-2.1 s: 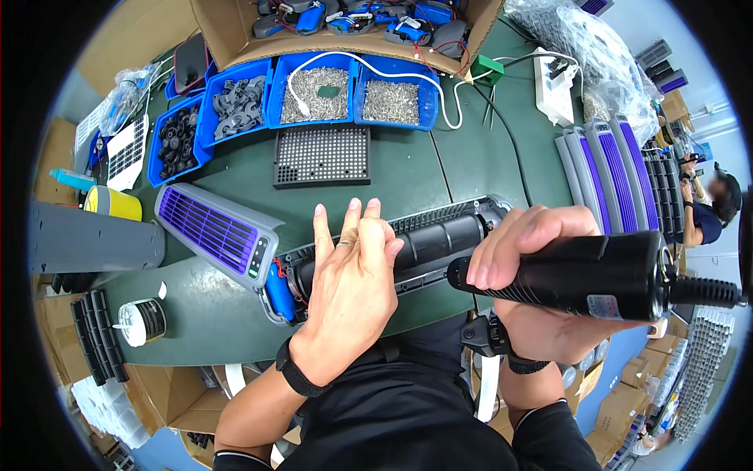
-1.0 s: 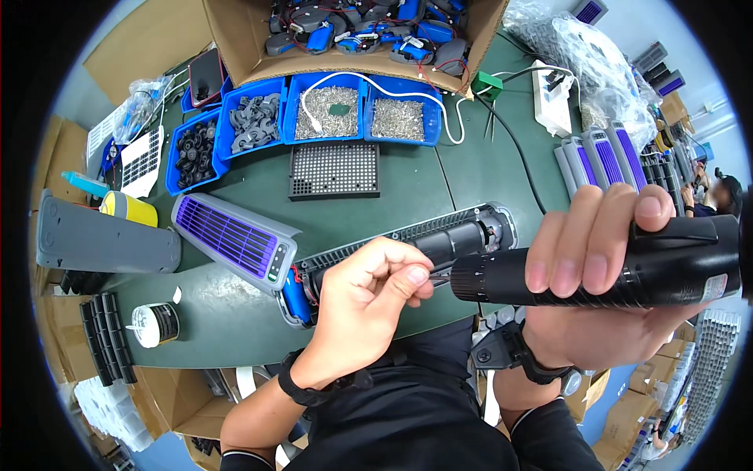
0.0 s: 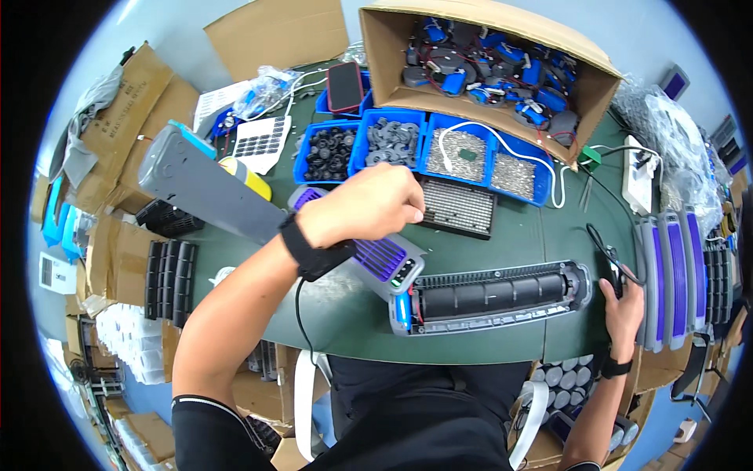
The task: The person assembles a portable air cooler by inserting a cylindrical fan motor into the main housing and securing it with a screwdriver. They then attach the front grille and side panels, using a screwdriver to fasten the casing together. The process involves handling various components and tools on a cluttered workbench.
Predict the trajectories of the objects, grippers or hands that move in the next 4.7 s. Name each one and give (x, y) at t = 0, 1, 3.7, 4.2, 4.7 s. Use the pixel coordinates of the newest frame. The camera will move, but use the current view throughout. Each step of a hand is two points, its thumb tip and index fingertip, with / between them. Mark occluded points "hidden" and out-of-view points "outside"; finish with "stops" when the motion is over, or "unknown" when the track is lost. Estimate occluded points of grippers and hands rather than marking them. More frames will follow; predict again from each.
left hand: (414, 216)/(415, 211) (304, 215)/(320, 212) (234, 127)/(236, 125) (236, 140)/(236, 138) (230, 149)/(230, 147)

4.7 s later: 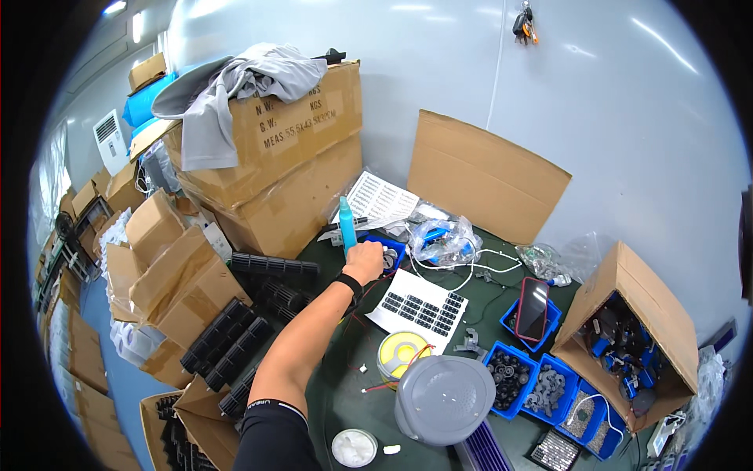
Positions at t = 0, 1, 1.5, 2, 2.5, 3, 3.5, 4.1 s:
left hand: (374, 262)/(373, 258) (379, 251)/(382, 248) (373, 251)/(380, 246) (364, 266)/(361, 260) (362, 275)/(365, 271) (358, 281)/(355, 278) outside outside

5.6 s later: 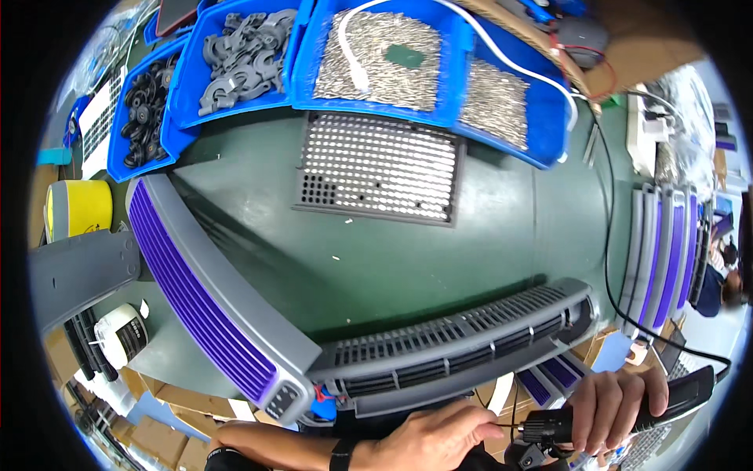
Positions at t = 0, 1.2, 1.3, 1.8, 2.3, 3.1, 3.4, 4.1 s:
black electric screwdriver: (624, 412) (648, 413) (651, 408) (660, 377) (645, 387) (678, 441) (687, 429) (663, 444)
gray fan housing with black rotor: (453, 356) (475, 346) (477, 344) (465, 339) (456, 347) (457, 337) (462, 315) (457, 312)
left hand: (485, 433)/(492, 428) (449, 390)/(454, 346) (450, 389)/(458, 349) (467, 405)/(463, 362) (459, 391)/(483, 349) (449, 374)/(490, 296) (427, 337)/(485, 271) (427, 333)/(498, 271)
right hand: (640, 416)/(657, 397) (660, 427)/(678, 416) (669, 418)/(682, 412) (680, 405)/(707, 378) (700, 373)/(696, 373) unknown

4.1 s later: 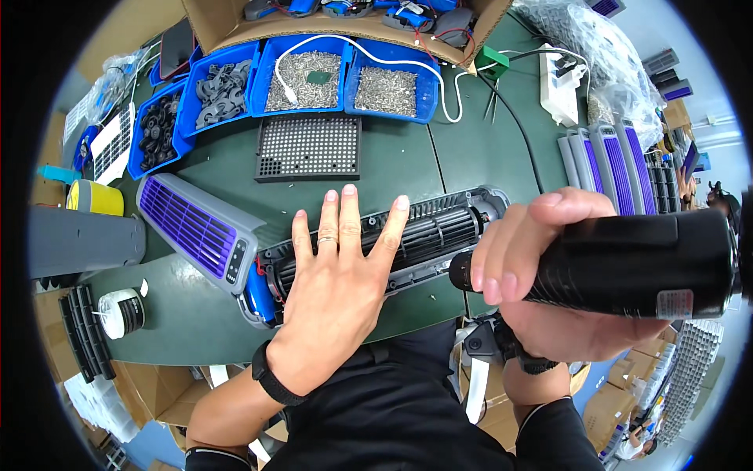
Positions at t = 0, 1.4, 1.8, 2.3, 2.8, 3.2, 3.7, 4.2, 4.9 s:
black electric screwdriver: (600, 265) (579, 265) (572, 265) (569, 264) (564, 311) (581, 312) (579, 361) (573, 362) (478, 366)
left hand: (371, 284)/(399, 203) (386, 283)/(412, 205) (376, 283)/(409, 203) (374, 274)/(410, 205) (382, 289)/(400, 197) (405, 328)/(405, 241) (396, 317)/(387, 310) (391, 319)/(391, 303) (350, 299)/(359, 217)
right hand: (682, 327)/(548, 172) (662, 336)/(511, 213) (664, 334)/(510, 210) (664, 320)/(493, 181) (629, 351)/(534, 275) (654, 354)/(576, 279) (659, 397)/(589, 315) (667, 399)/(561, 284) (574, 375)/(420, 264)

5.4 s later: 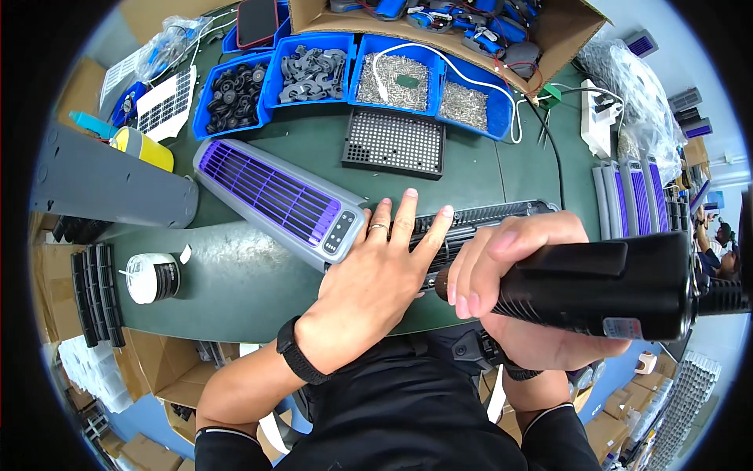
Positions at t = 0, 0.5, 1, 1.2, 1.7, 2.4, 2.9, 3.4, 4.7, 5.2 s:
black electric screwdriver: (571, 286) (560, 296) (551, 294) (654, 276) (564, 218) (568, 223) stops
gray fan housing with black rotor: (441, 247) (442, 249) (444, 248) (446, 250) (457, 276) (449, 296) (450, 295) (454, 294) stops
left hand: (412, 279)/(441, 208) (417, 274)/(441, 203) (415, 263)/(438, 205) (414, 287)/(440, 210) (427, 328)/(429, 254) (422, 335)/(418, 300) (433, 341)/(434, 301) (440, 337)/(463, 299) (440, 333)/(469, 297) (441, 321)/(469, 293)
right hand: (622, 298)/(522, 218) (603, 282)/(502, 210) (606, 267)/(502, 192) (710, 284)/(649, 167) (563, 242)/(572, 211) (501, 324)/(552, 263) (502, 337)/(551, 261) (504, 338)/(554, 262) (509, 329)/(548, 258) (506, 332)/(545, 259)

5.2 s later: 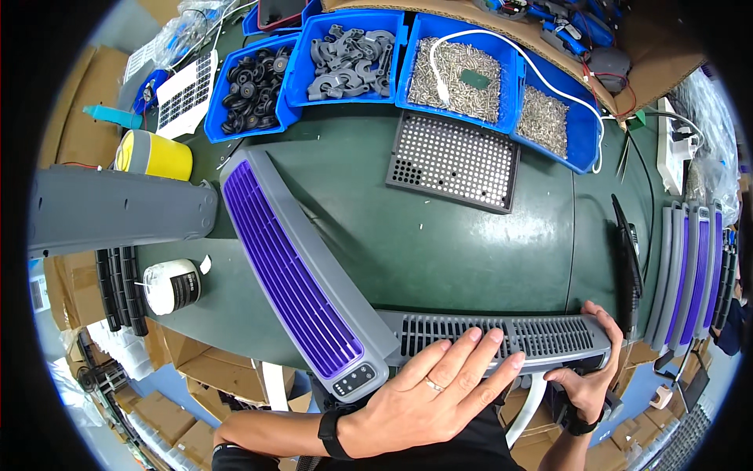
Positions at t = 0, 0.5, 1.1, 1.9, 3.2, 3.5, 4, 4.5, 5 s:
gray fan housing with black rotor: (500, 341) (499, 340) (495, 346) (481, 357) (484, 348) stops
gray front panel with purple grille: (300, 274) (300, 274) (299, 278) (287, 292) (279, 270) (303, 261) (318, 257) (319, 259) (311, 268)
left hand: (475, 379)/(512, 356) (454, 412)/(483, 393) (299, 300)/(323, 271) (304, 383)/(304, 310) (289, 355)/(294, 277) (295, 323)/(325, 262) (308, 341)/(339, 283) (312, 342)/(335, 282) (310, 309)/(328, 265)
right hand: (539, 384)/(598, 311) (540, 390)/(600, 303) (565, 393)/(591, 336) (533, 378)/(538, 368) (501, 380)/(541, 346) (434, 390)/(468, 323) (411, 380)/(441, 325) (415, 381)/(441, 325) (460, 373)/(457, 310)

